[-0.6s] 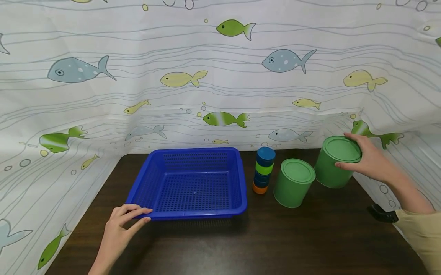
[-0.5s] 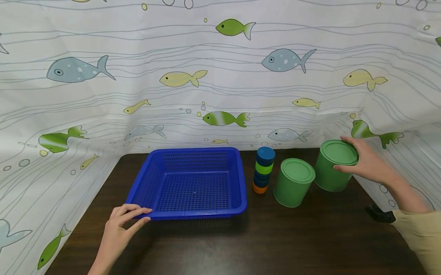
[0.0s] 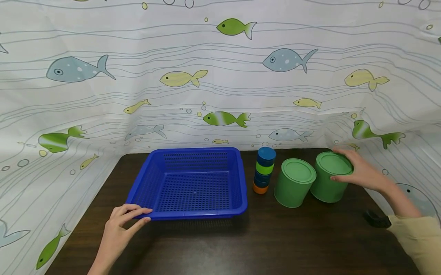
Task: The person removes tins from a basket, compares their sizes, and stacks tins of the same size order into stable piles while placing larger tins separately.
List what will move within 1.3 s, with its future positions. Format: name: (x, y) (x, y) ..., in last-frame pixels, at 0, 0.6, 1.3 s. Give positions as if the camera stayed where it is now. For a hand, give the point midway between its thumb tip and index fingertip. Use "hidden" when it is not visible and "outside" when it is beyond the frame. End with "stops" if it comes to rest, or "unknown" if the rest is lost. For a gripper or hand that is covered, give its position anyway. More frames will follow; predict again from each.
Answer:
right hand: (331, 164) (331, 171) (330, 173)

